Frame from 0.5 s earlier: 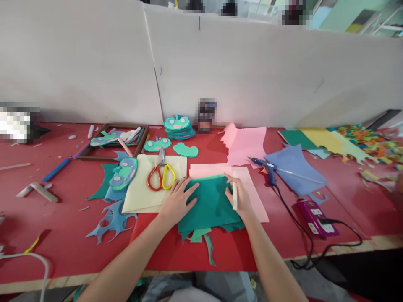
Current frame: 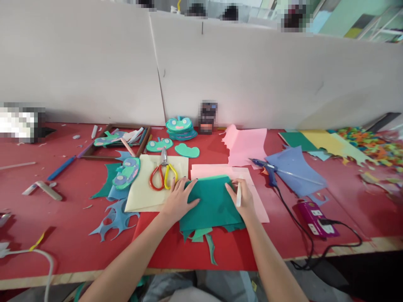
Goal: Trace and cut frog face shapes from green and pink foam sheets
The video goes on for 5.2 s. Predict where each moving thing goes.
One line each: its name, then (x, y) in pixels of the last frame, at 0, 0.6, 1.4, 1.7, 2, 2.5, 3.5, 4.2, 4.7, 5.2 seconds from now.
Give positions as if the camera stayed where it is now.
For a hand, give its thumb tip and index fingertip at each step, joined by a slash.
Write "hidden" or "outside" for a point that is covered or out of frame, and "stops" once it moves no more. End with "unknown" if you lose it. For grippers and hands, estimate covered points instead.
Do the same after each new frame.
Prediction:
white pen: (239, 194) (241, 198) (244, 207) (245, 206) (243, 200) (236, 196) (239, 196) (244, 132) (268, 129) (257, 203)
stack of green foam sheets: (211, 204) (215, 202) (224, 213) (225, 208) (229, 203) (219, 201) (216, 207) stops
pink foam sheet with cut edges: (246, 146) (246, 146) (246, 146) (246, 146) (246, 146) (246, 146) (246, 146) (242, 147) (249, 127) (221, 168)
left hand: (199, 198)/(198, 180) (199, 198)/(201, 182) (199, 184)/(196, 181) (194, 176)/(194, 176) (203, 178)/(205, 175) (204, 183)/(201, 178) (223, 208)/(226, 190) (223, 207)/(225, 190) (223, 207)/(225, 190) (222, 207)/(223, 193)
right hand: (227, 186)/(233, 183) (229, 190)/(237, 188) (232, 199)/(239, 198) (233, 196)/(240, 196) (235, 196)/(242, 193) (231, 192)/(237, 191) (236, 188)/(239, 189) (235, 133)/(241, 132) (261, 124)/(261, 128) (245, 189)/(248, 194)

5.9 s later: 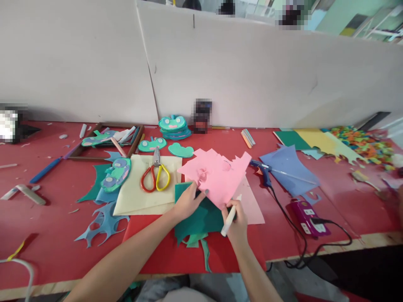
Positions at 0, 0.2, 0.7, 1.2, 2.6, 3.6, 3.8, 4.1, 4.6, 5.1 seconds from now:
white pen: (230, 216) (238, 217) (246, 213) (240, 209) (250, 216) (219, 181) (251, 202) (222, 176) (228, 176) (226, 176)
pink foam sheet with cut edges: (217, 175) (214, 177) (215, 185) (209, 188) (206, 195) (202, 195) stops
small pink foam scrap with a hole: hidden hidden hidden hidden hidden (204, 168) (270, 217) (239, 250) stops
left hand: (207, 192)/(203, 191) (202, 184)/(193, 188) (190, 186)/(183, 185) (200, 209)/(203, 187) (192, 224)/(208, 213) (212, 216)/(215, 204) (212, 218)/(215, 204) (211, 215)/(215, 199) (208, 209)/(218, 201) (210, 213)/(221, 208)
right hand: (223, 206)/(227, 209) (230, 204)/(234, 205) (240, 201)/(243, 203) (233, 201)/(237, 202) (246, 201)/(247, 201) (208, 175)/(216, 180) (230, 177)/(230, 185) (222, 168)/(209, 177) (224, 165)/(212, 170) (218, 167)/(211, 170)

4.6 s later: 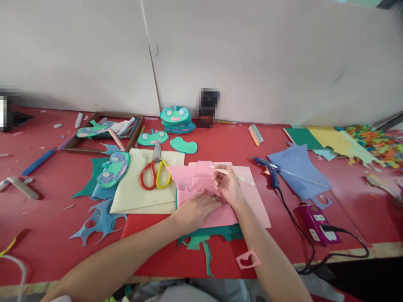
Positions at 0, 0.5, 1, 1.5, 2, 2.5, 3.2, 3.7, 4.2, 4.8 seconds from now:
white pen: (234, 176) (233, 177) (227, 174) (229, 180) (231, 182) (223, 174) (224, 176) (226, 180) (273, 204) (254, 196)
pink foam sheet with cut edges: (205, 195) (205, 195) (205, 195) (205, 195) (205, 195) (205, 195) (205, 195) (205, 195) (207, 192) (214, 196)
left hand: (211, 210)/(222, 202) (213, 214)/(225, 210) (214, 212)/(219, 204) (215, 215)/(215, 197) (219, 232)/(221, 202) (221, 233)/(226, 211) (221, 229)/(222, 207) (213, 222)/(220, 210) (205, 214)/(217, 198) (211, 224)/(225, 208)
right hand: (231, 164)/(216, 168) (224, 166)/(216, 169) (219, 164)/(213, 172) (221, 168)/(212, 176) (224, 168)/(219, 168) (218, 164)/(212, 162) (214, 164)/(208, 164) (220, 166)/(213, 165) (271, 187)/(274, 181) (247, 179)/(244, 176)

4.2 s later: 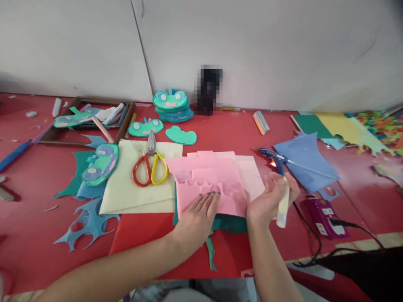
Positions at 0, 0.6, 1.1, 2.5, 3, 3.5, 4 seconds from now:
white pen: (284, 201) (262, 192) (260, 187) (231, 171) (227, 174) (224, 177) (220, 180)
pink foam sheet with cut edges: (207, 187) (216, 192) (211, 192) (205, 193) stops
left hand: (207, 212)/(219, 195) (214, 224)/(230, 206) (220, 222)/(224, 207) (220, 220)/(218, 200) (206, 212)/(212, 197) (200, 211)/(204, 193) (203, 214)/(204, 196)
right hand: (282, 183)/(286, 176) (254, 173)/(250, 170) (254, 173)/(251, 170) (217, 164)/(210, 172) (209, 167)/(208, 171) (207, 170)/(209, 179) (202, 176)/(208, 182)

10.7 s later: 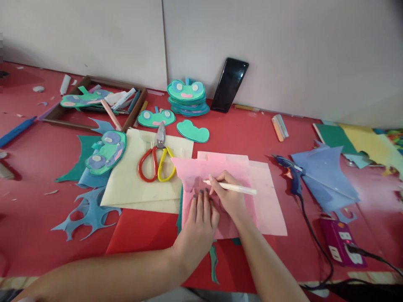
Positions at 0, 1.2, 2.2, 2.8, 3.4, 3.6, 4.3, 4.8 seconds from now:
white pen: (230, 187) (232, 185) (232, 186) (236, 185) (234, 187) (234, 188) (247, 185) (238, 191)
right hand: (212, 178)/(215, 186) (213, 177)/(218, 186) (213, 179)/(219, 188) (219, 179)/(225, 188) (216, 179)/(221, 190) (216, 180)/(223, 191) (228, 175)/(234, 188) (220, 180)/(226, 192)

